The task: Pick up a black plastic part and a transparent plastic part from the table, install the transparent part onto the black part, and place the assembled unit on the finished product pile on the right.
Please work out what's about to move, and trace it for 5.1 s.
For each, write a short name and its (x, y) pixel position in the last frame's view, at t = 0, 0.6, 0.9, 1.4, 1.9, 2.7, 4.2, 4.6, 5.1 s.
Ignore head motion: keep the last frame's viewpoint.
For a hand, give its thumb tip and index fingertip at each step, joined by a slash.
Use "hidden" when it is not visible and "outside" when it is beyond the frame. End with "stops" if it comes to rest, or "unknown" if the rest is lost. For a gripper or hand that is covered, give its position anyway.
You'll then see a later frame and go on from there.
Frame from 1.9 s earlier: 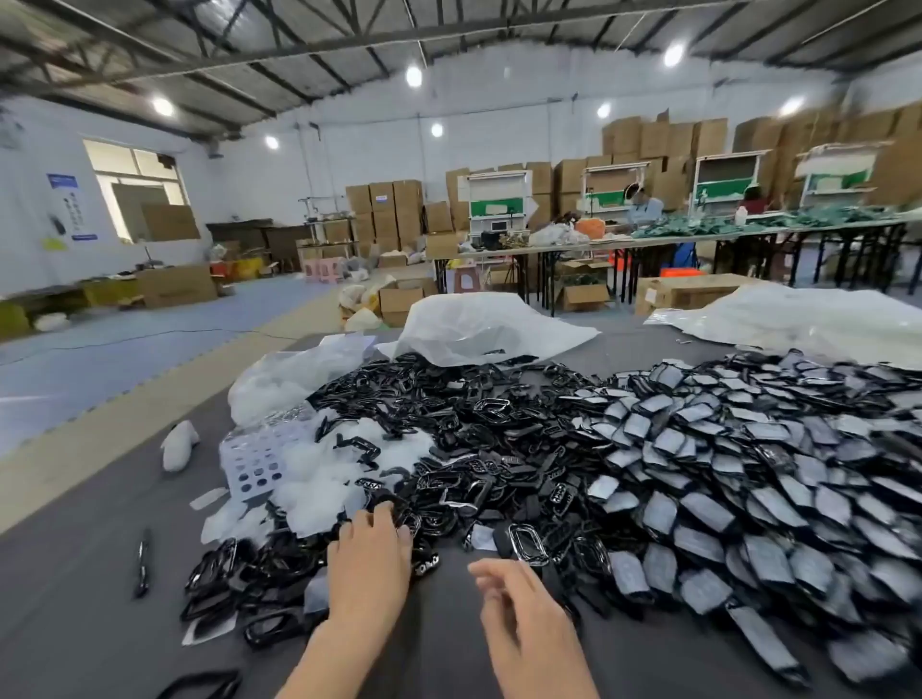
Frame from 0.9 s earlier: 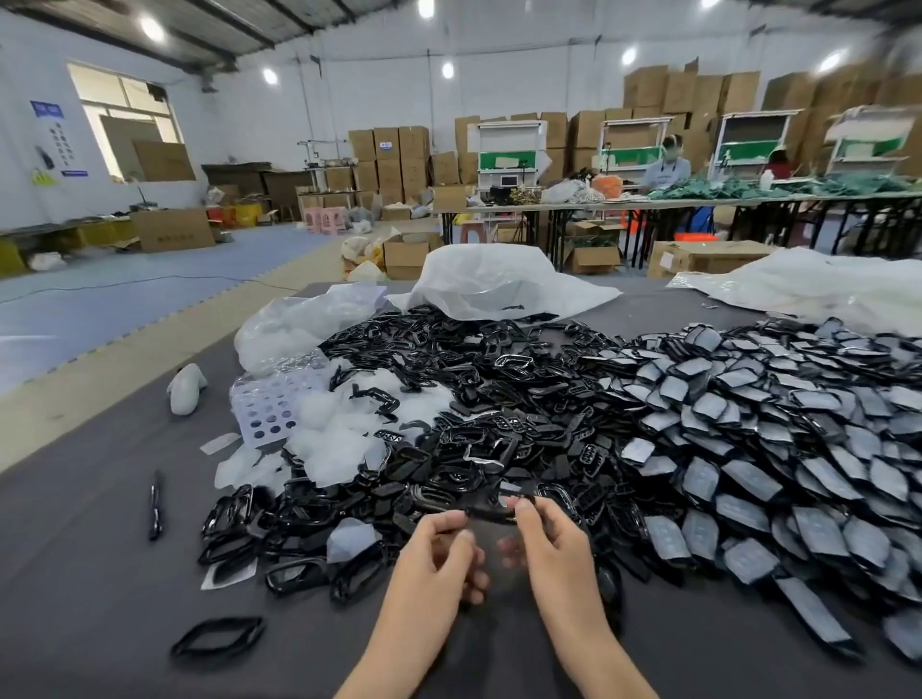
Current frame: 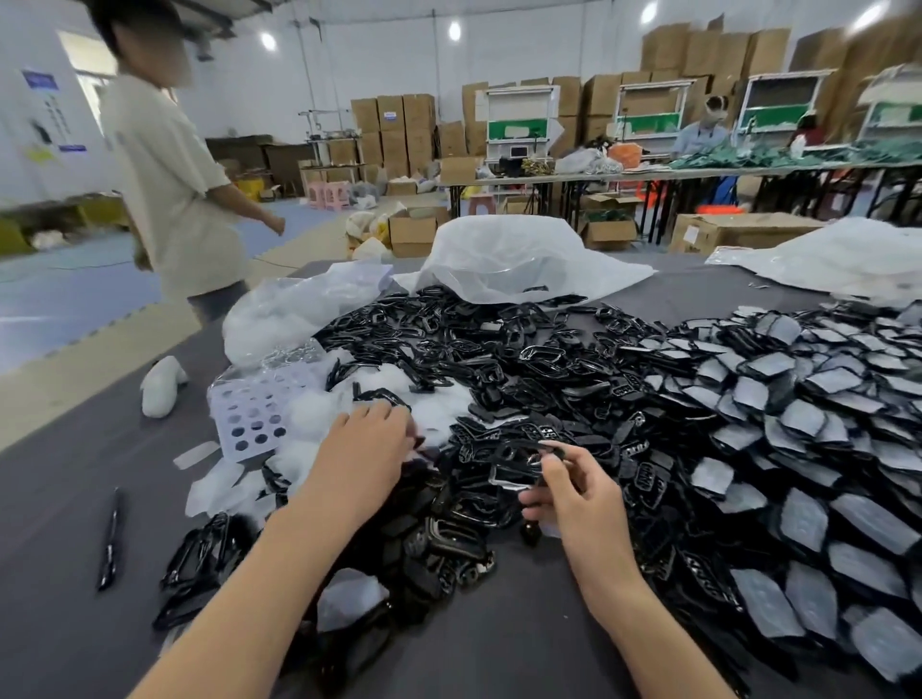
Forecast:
black plastic key fob shell: (524, 464) (527, 449) (527, 445) (529, 437) (526, 447) (526, 445) (513, 457) (572, 428) (604, 429)
left hand: (414, 425)/(417, 417) (485, 453)/(488, 430) (495, 455)/(499, 434) (492, 456)/(504, 433) (504, 463)/(512, 433) (506, 465)/(514, 437) (495, 462)/(497, 438) (465, 443)/(447, 421) (529, 478)/(522, 466)
right hand: (546, 453)/(537, 446) (554, 447)/(545, 443) (551, 447)/(541, 440) (551, 449)/(543, 440) (549, 449)/(542, 441) (549, 448)/(542, 442) (515, 465)/(512, 451) (583, 433)/(587, 431) (609, 428)/(616, 426)

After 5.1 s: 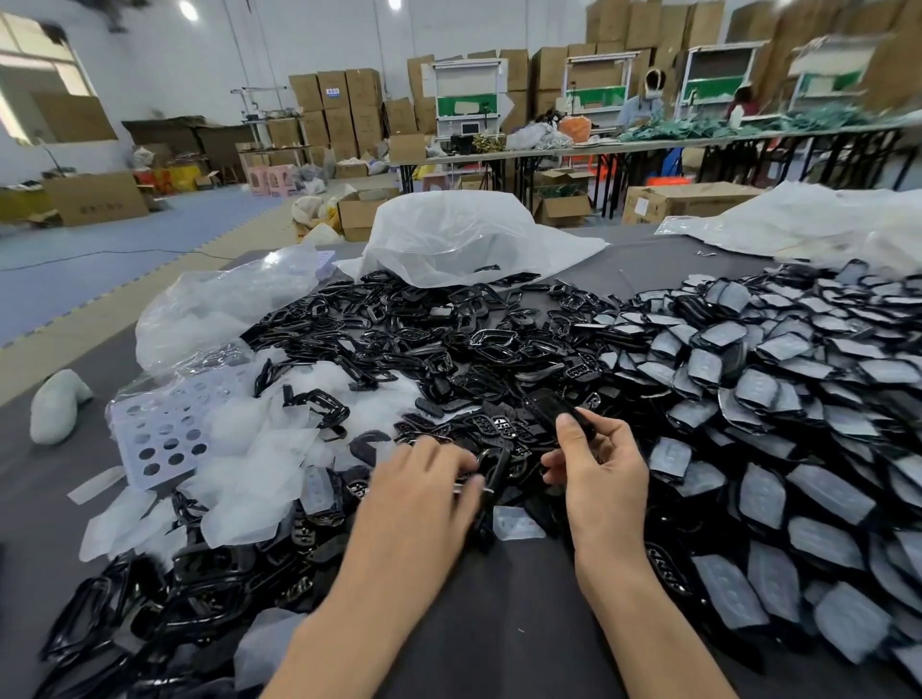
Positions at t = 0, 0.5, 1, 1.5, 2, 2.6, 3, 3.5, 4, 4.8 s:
black plastic key fob shell: (559, 418) (518, 424) (512, 429) (484, 427) (490, 430) (487, 429) (497, 427) (489, 434) (454, 444) (484, 460)
translucent plastic cover: hidden hidden hidden (450, 445) (468, 453) (452, 452) (453, 442) (485, 461) (455, 448) (481, 460)
left hand: (480, 479)/(473, 465) (368, 407)/(368, 394) (359, 382)/(349, 407) (436, 436)/(433, 433) (443, 431)/(462, 453) (439, 444)/(453, 427) (461, 441)/(485, 441) (466, 454)/(467, 449) (444, 440)/(434, 424) (466, 465)/(474, 459)
right hand: (565, 416)/(571, 412) (524, 428)/(529, 423) (514, 430)/(518, 428) (498, 431)/(495, 424) (504, 433)/(498, 422) (501, 434)/(491, 422) (506, 433)/(500, 418) (492, 446)/(497, 438) (484, 442)/(469, 443) (485, 452)/(483, 446)

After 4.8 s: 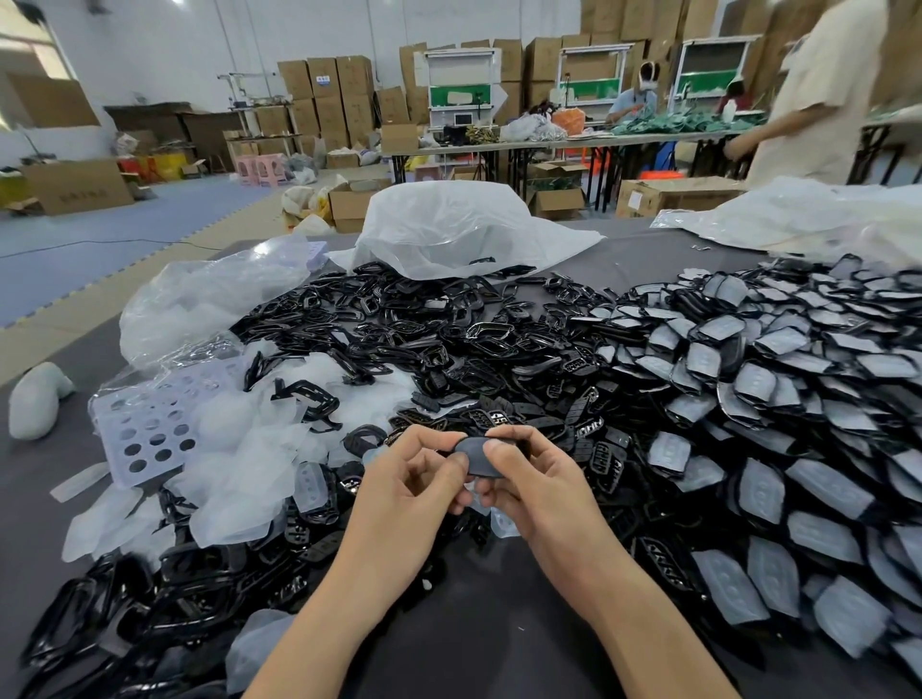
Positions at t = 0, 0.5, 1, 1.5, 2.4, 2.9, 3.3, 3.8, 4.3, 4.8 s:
black plastic key fob shell: (481, 455) (500, 468) (499, 473) (527, 460) (480, 454) (615, 345) hidden hidden hidden hidden
translucent plastic cover: (478, 455) (493, 474) (500, 481) (525, 462) (477, 454) (605, 340) hidden hidden hidden hidden
left hand: (463, 461)/(472, 455) (460, 464)/(489, 441) (469, 464)/(495, 441) (501, 505)/(544, 477) (455, 452)/(467, 459) (453, 458)/(482, 442) (549, 553)/(546, 502) (431, 500)/(423, 454) (459, 464)/(464, 440) (467, 464)/(466, 429)
right hand: (483, 448)/(480, 442) (473, 457)/(478, 449) (481, 456)/(503, 469) (513, 439)/(538, 453) (491, 448)/(476, 438) (625, 346)/(623, 331) (662, 349)/(692, 312) (476, 456)/(471, 420) (466, 450)/(452, 442) (518, 417)/(505, 398)

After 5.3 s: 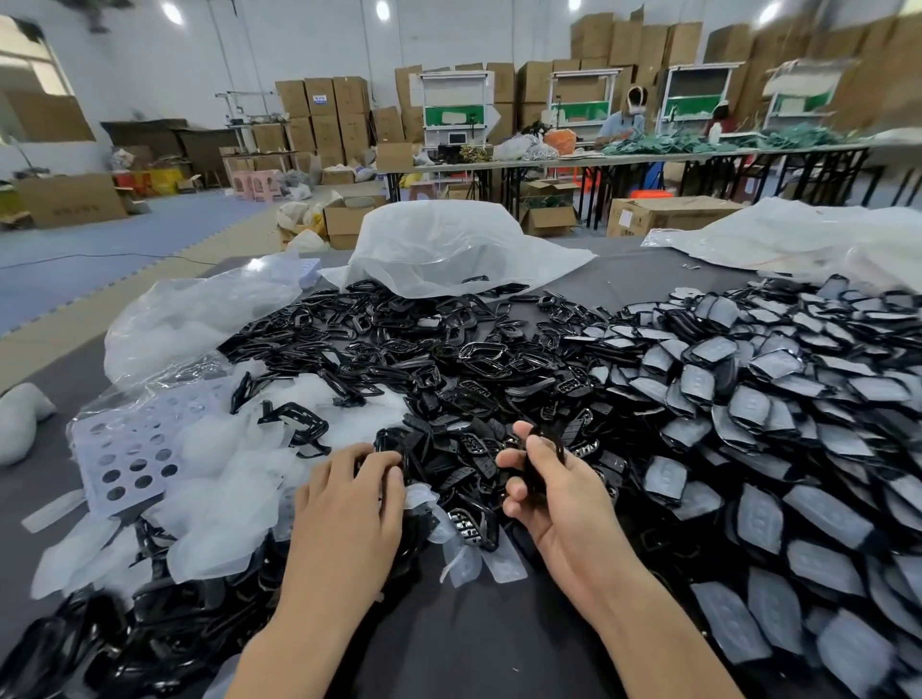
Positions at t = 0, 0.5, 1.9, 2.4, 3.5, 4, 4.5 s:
black plastic key fob shell: (534, 461) (529, 450) (461, 462) (486, 463) (494, 437) stops
left hand: (396, 476)/(401, 463) (448, 474)/(448, 441) (450, 461)/(451, 436) (371, 420)/(363, 388) (459, 455)/(468, 464) (451, 449)/(467, 471) (450, 457)/(447, 443)
right hand: (528, 436)/(508, 433) (519, 443)/(518, 436) (486, 454)/(464, 437) (489, 465)/(488, 458) (503, 442)/(497, 432) (509, 439)/(507, 429) (508, 440)/(511, 432)

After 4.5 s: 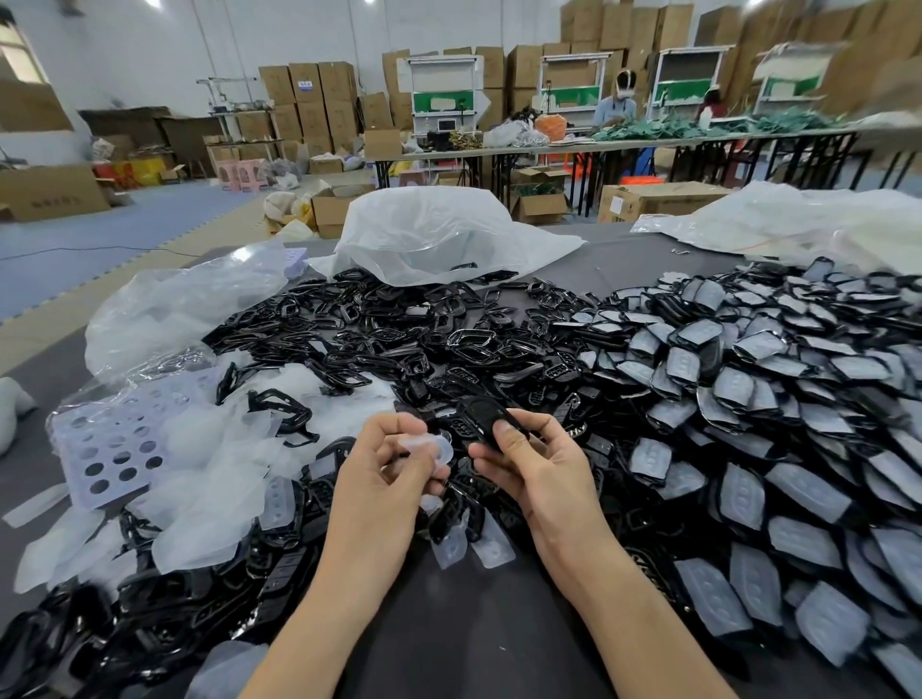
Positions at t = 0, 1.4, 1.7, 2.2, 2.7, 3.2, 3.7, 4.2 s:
black plastic key fob shell: (487, 421) (486, 425) (475, 438) (437, 435) (459, 441) (471, 445) (479, 449) (468, 453)
translucent plastic cover: (425, 448) (453, 460) (452, 452) (434, 445) (456, 442) (468, 445) (476, 446) (464, 452)
left hand: (436, 443)/(433, 429) (449, 444)/(452, 434) (442, 441)/(442, 439) (426, 437)/(426, 412) (435, 443)/(443, 424) (431, 457)/(462, 422) (445, 463)/(465, 423) (430, 451)/(453, 423)
right hand: (495, 425)/(497, 416) (491, 429)/(495, 421) (466, 442)/(472, 436) (456, 439)/(445, 434) (463, 445)/(459, 426) (465, 443)/(467, 428) (454, 445)/(464, 434) (455, 453)/(458, 437)

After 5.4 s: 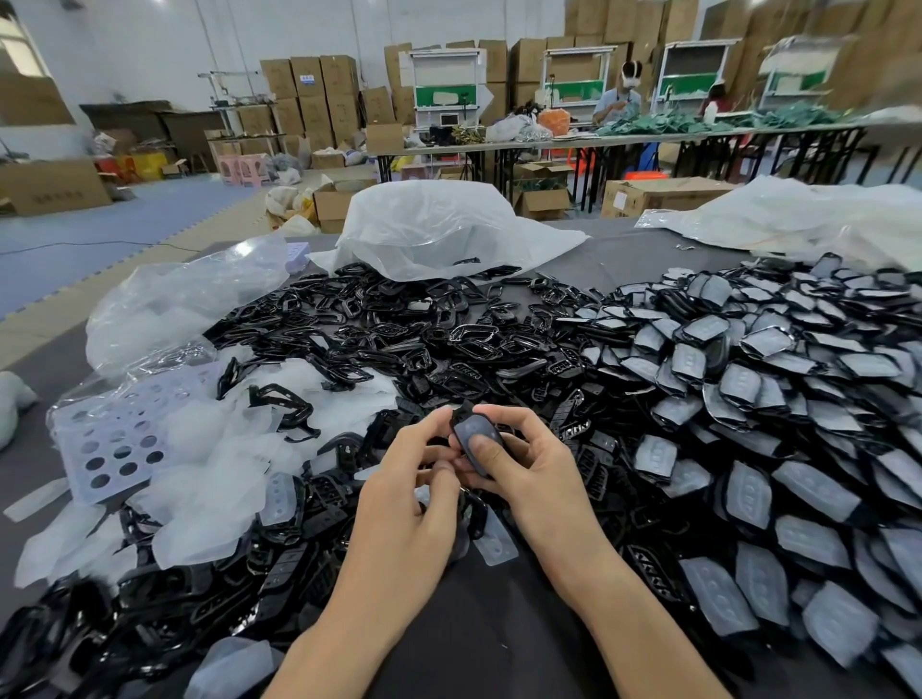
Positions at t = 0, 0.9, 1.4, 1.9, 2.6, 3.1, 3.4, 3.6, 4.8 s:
black plastic key fob shell: (477, 438) (470, 444) (468, 444) (468, 444) (485, 469) (505, 456) (501, 459) (489, 474) (500, 424)
translucent plastic cover: (478, 441) (466, 445) (464, 444) (463, 445) (483, 470) (504, 456) (500, 459) (488, 475) (494, 421)
left hand: (444, 467)/(463, 412) (443, 444)/(444, 444) (442, 445)/(453, 440) (442, 444)/(452, 454) (456, 456)/(477, 443) (477, 497)/(515, 470) (484, 503)/(518, 480) (445, 472)/(471, 460) (425, 440)/(433, 411)
right hand: (470, 437)/(469, 417) (467, 442)/(465, 410) (483, 432)/(463, 427) (483, 433)/(463, 428) (463, 450)/(465, 442) (491, 437)/(506, 441) (488, 438)/(508, 447) (472, 450)/(487, 456) (515, 426)/(488, 421)

